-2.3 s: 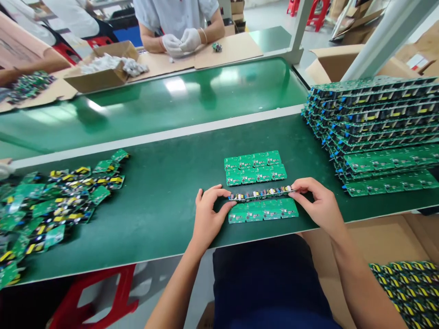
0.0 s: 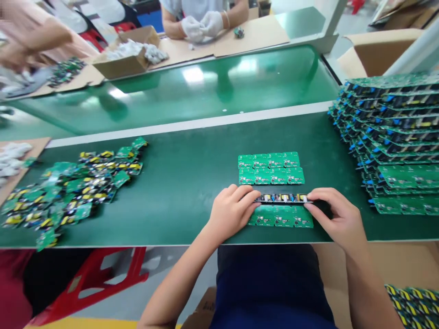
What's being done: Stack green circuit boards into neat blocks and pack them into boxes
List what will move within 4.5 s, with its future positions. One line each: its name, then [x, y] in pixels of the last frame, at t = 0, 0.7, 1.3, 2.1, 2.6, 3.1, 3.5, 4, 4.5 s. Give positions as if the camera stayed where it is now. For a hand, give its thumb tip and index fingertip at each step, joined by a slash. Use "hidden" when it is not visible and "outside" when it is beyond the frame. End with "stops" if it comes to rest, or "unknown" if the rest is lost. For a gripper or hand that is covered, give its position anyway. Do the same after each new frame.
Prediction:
green circuit board strip: [278, 198] [127, 195] stops
green circuit board strip: [280, 217] [280, 217] [275, 213] [279, 210] [279, 213] [278, 215] [197, 212] [163, 191] [160, 193]
pair of green circuit board strips: [270, 169] [270, 169] [270, 169] [270, 169] [270, 169] [270, 169] [270, 169] [270, 169] [274, 179]
left hand: [258, 202]/[259, 195] [125, 198]/[122, 206] [244, 217]/[241, 215] [251, 217]/[247, 210] [249, 218]/[245, 214] [248, 221]/[246, 216] [171, 218]/[164, 218] [145, 199]/[136, 212] [248, 184]/[237, 197]
right hand: [308, 203]/[308, 200] [316, 203]/[311, 199] [307, 214]/[313, 213] [308, 216]/[315, 215] [309, 219]/[316, 218] [311, 221]/[323, 217] [310, 219]/[312, 209] [316, 183]/[313, 181] [307, 178]/[314, 192]

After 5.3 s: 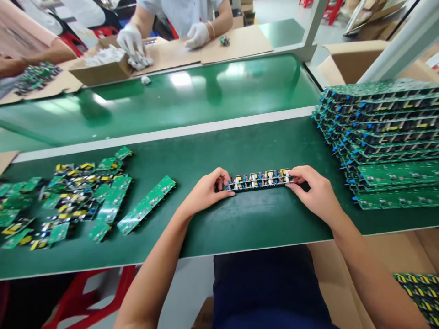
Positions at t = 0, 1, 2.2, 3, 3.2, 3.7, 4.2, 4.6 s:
pair of green circuit board strips: [261, 180] [265, 220] [262, 219] stops
left hand: [233, 194]/[227, 185] [231, 231]/[227, 229] [227, 229]/[226, 223] stops
right hand: [288, 183]/[285, 177] [299, 219]/[291, 209] [296, 221]/[290, 213] [296, 221]/[291, 213] [296, 221]/[291, 212] [299, 223]/[284, 226] [298, 223]/[287, 225] [295, 224]/[299, 223]

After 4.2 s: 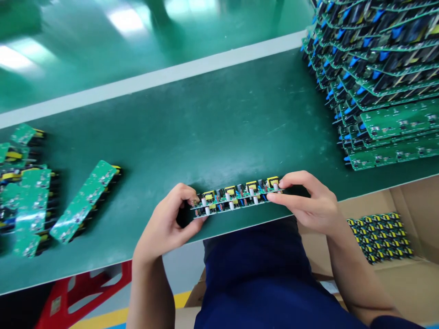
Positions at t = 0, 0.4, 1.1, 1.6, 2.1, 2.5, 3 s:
green circuit board strip: [84, 202] [84, 202] [84, 202] [84, 202] [56, 178] [38, 176] [59, 181]
pair of green circuit board strips: [237, 196] [238, 196] [236, 192] [103, 170] [97, 170] [95, 170] [97, 167]
left hand: [201, 211]/[197, 206] [202, 211]/[198, 206] [236, 196]/[228, 180] [102, 183]/[86, 181] [94, 180]/[78, 181] [95, 184]/[81, 180] [102, 177]/[52, 168]
right hand: [284, 195]/[269, 200] [281, 197]/[284, 197] [286, 196]/[281, 184] [293, 192]/[285, 184] [292, 189]/[283, 181] [291, 187]/[284, 180] [292, 185]/[284, 179]

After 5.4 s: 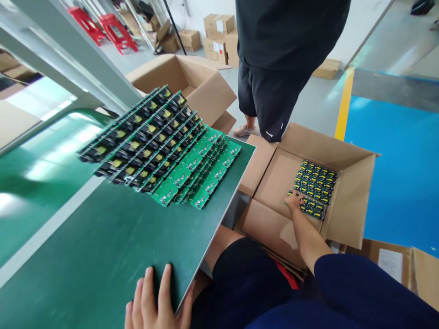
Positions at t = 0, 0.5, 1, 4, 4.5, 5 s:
bunch of green circuit boards: [309, 205] [307, 205] hidden [55, 282] [42, 270] outside
bunch of green circuit boards: [315, 187] [315, 187] hidden [307, 191] [258, 220] outside
left hand: [185, 283]/[165, 267] [188, 283]/[166, 269] outside [94, 323]/[47, 318] [58, 303]/[40, 273] [122, 323]/[85, 303]
right hand: [286, 195]/[294, 192] [298, 199]/[304, 192] unknown

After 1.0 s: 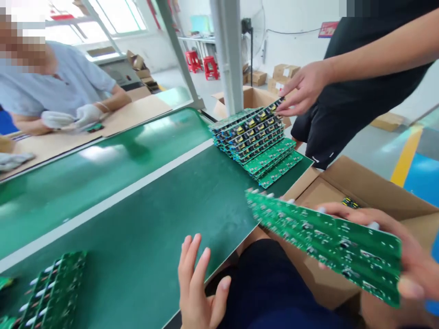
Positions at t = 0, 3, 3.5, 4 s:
bunch of green circuit boards: [322, 242] [179, 196] [177, 187] [168, 193]
bunch of green circuit boards: hidden [344, 225] [299, 222] [195, 216]
left hand: [217, 269]/[207, 249] [184, 233]/[178, 211] [178, 208]/[173, 189] [200, 241]/[194, 214]
right hand: [382, 258]/[332, 209] [327, 217]/[337, 220] unknown

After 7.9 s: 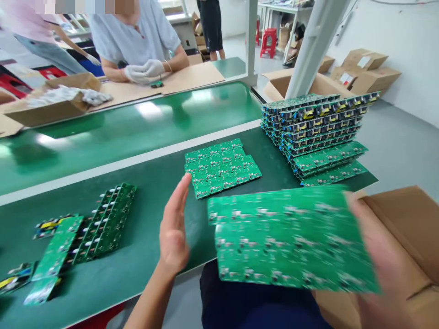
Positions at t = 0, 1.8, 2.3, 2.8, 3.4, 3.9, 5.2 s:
large bunch of green circuit boards: [292, 238] [250, 212] [250, 212] [250, 212] [244, 211] [240, 209] [240, 209]

